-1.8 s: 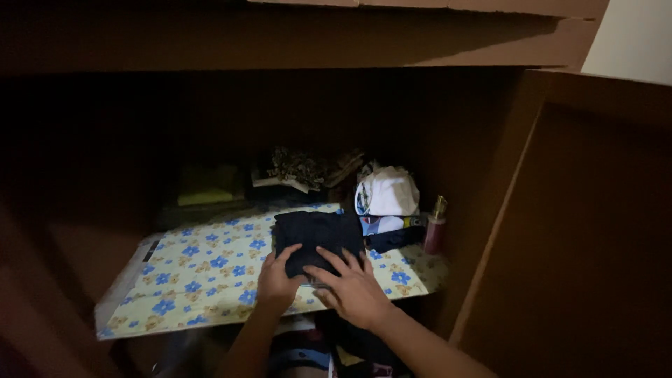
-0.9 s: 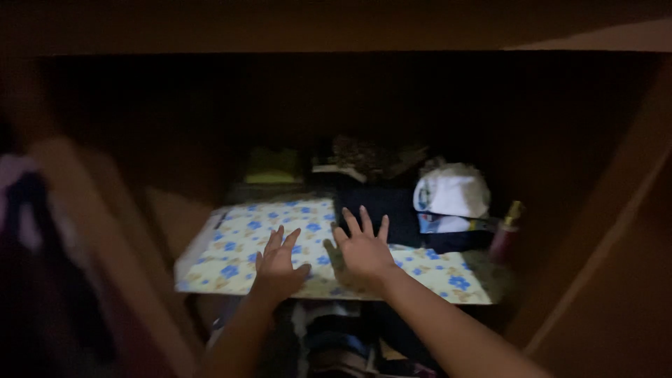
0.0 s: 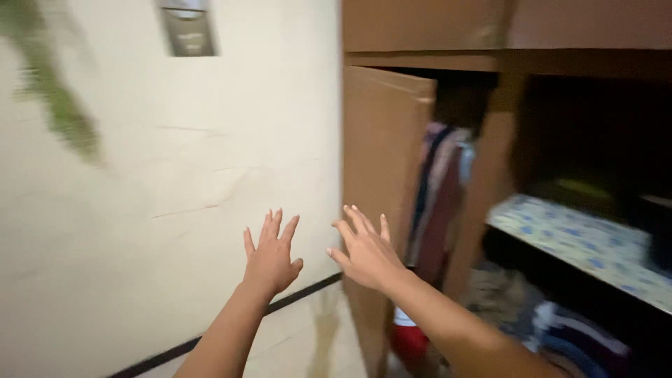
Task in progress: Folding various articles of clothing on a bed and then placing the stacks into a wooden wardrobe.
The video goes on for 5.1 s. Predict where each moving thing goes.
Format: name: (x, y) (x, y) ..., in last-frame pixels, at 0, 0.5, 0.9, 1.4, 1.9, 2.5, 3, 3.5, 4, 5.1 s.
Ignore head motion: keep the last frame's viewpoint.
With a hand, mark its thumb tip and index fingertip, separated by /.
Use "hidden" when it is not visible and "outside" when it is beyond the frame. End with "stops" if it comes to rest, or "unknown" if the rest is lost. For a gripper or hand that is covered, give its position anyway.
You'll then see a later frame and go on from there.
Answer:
left hand: (299, 264)/(295, 217) (128, 321)/(95, 275) outside outside unknown
right hand: (329, 250)/(335, 225) (166, 279)/(168, 251) (7, 346)/(4, 306) outside outside unknown

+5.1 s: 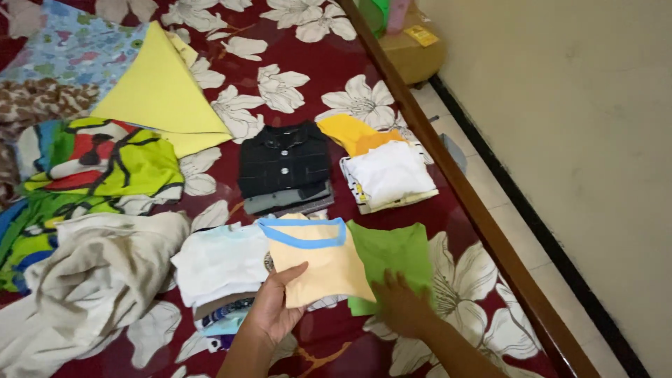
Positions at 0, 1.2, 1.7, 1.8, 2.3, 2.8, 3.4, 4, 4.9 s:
lime green folded shirt: (394, 262) (365, 228) (365, 228) (365, 228) (365, 228) (365, 228) (365, 228) hidden hidden
peach shirt with blue collar: (314, 261) (393, 265) (392, 264) (395, 264) (343, 254) (343, 254) (343, 254) hidden hidden
plain white folded shirt: (390, 173) (388, 173) (392, 176) (398, 179) (390, 259) (370, 269) (370, 269) (370, 269) hidden
white and aqua shirt with round logo: (224, 262) (224, 262) (224, 262) (224, 262) (224, 262) (224, 262) (214, 260) (346, 252) (374, 265)
left hand: (303, 263)/(309, 253) (372, 261)/(353, 251) (369, 260)/(347, 253) (366, 259)/(347, 251) (365, 270)/(344, 248) (266, 286)/(252, 256) (222, 271)/(223, 262) (296, 254)/(272, 254) (334, 289)/(318, 260)
right hand: (381, 316)/(374, 281) (393, 187)/(394, 191) (403, 183)/(401, 180) (401, 186)/(400, 182) (400, 281)/(396, 280) (386, 278)/(406, 254) (262, 276)/(260, 289) (367, 263)/(365, 246) (406, 290)/(423, 261)

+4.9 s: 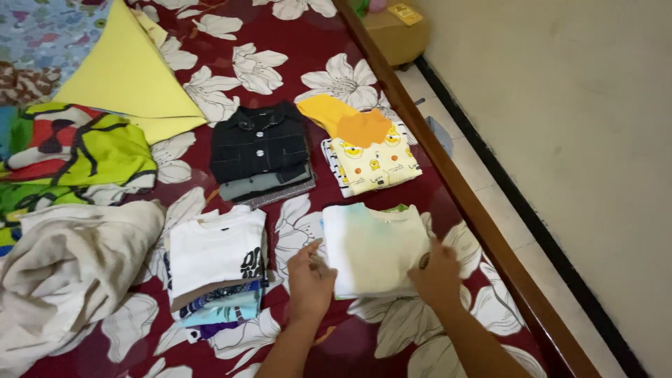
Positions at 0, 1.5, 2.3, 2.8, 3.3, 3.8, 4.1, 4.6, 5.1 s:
white shirt with black lettering: (216, 251) (214, 243) (221, 237) (376, 243) (374, 238) (386, 251) (378, 248) (385, 249) (378, 248)
left hand: (335, 275)/(317, 246) (225, 271)/(219, 252) (246, 270)/(236, 240) (357, 249)/(335, 230) (348, 237)/(317, 229) (356, 245)/(340, 232) (340, 233)/(328, 235) (360, 257)/(344, 252) (354, 259)/(346, 265)
right hand: (408, 274)/(425, 245) (263, 244)/(255, 253) (281, 237)/(265, 240) (408, 258)/(402, 245) (398, 232)/(393, 241) (416, 244)/(421, 252) (401, 220)/(396, 218) (396, 249)/(415, 257) (407, 234)/(416, 235)

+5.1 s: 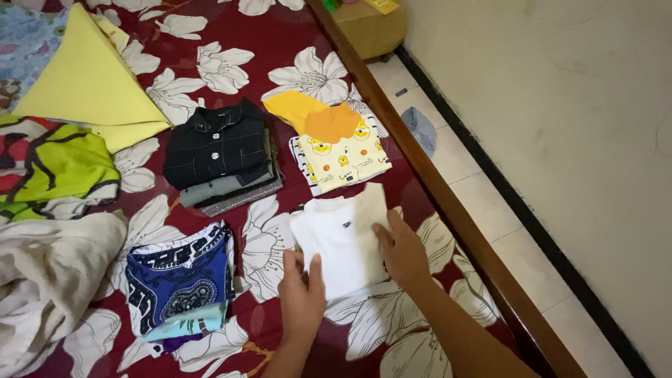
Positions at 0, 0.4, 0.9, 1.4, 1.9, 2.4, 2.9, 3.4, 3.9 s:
lime green folded shirt: hidden hidden (327, 302) outside hidden hidden hidden hidden hidden
white and aqua shirt with round logo: hidden hidden (347, 289) (450, 375) hidden hidden hidden hidden hidden
white shirt with black lettering: (342, 242) (337, 241) (339, 239) (478, 309) hidden hidden hidden hidden hidden
left hand: (318, 254)/(310, 262) (308, 248)/(291, 246) (314, 239)/(303, 257) (400, 262)/(396, 265) unknown
right hand: (375, 225)/(386, 226) (368, 233)/(388, 236) (367, 229)/(363, 247) (510, 288)/(459, 279) unknown

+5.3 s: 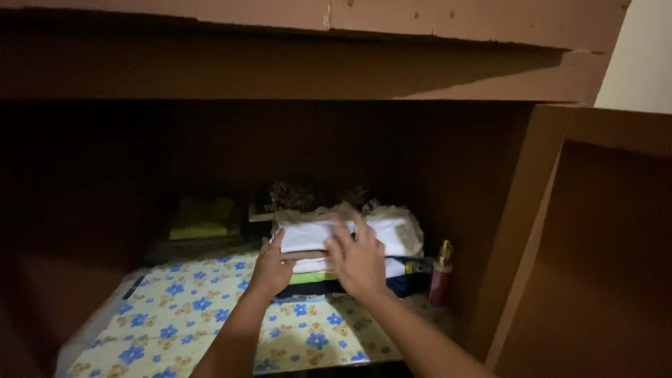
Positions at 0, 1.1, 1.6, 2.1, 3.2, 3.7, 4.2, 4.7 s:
lime green folded shirt: (312, 277) (357, 189) hidden hidden hidden hidden hidden hidden
white and aqua shirt with round logo: (313, 266) (358, 174) hidden hidden hidden hidden hidden hidden
white shirt with black lettering: (315, 231) (357, 146) hidden hidden hidden hidden hidden hidden
left hand: (290, 261)/(281, 229) outside unknown
right hand: (334, 237)/(348, 220) outside unknown

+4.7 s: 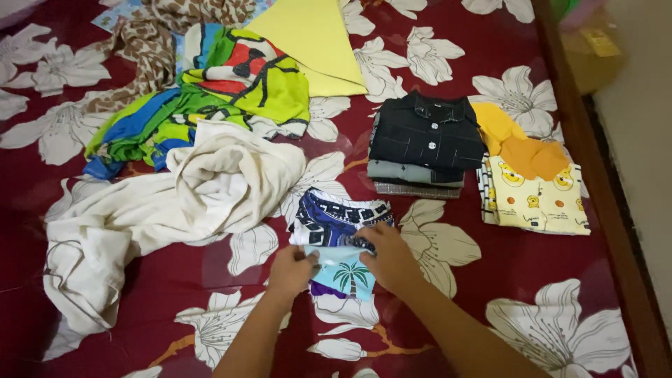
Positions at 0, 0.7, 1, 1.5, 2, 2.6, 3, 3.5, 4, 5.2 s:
blue patterned folded clothes stack: (340, 239) (347, 240) (344, 244) (349, 242) (348, 250) (383, 244) (508, 220) (543, 159) (521, 176) outside
yellow cartoon print folded clothes stack: (531, 176) (531, 176) (531, 176) (531, 176) (531, 176) (531, 176) (531, 176) (531, 176) (531, 176) outside
left hand: (317, 256)/(314, 264) (311, 252)/(306, 263) (314, 258)/(294, 262) (322, 253)/(302, 258) (311, 266)/(305, 268) (359, 253)/(362, 256) (477, 207)/(474, 220) (516, 159)/(484, 140) (495, 179)/(449, 164) outside
right hand: (362, 259)/(358, 243) (368, 258)/(388, 261) (365, 266)/(375, 269) (367, 258)/(375, 266) (373, 274)/(375, 262) (399, 292)/(399, 264) (527, 247)/(514, 235) (568, 182)/(556, 170) (543, 181)/(545, 187) outside

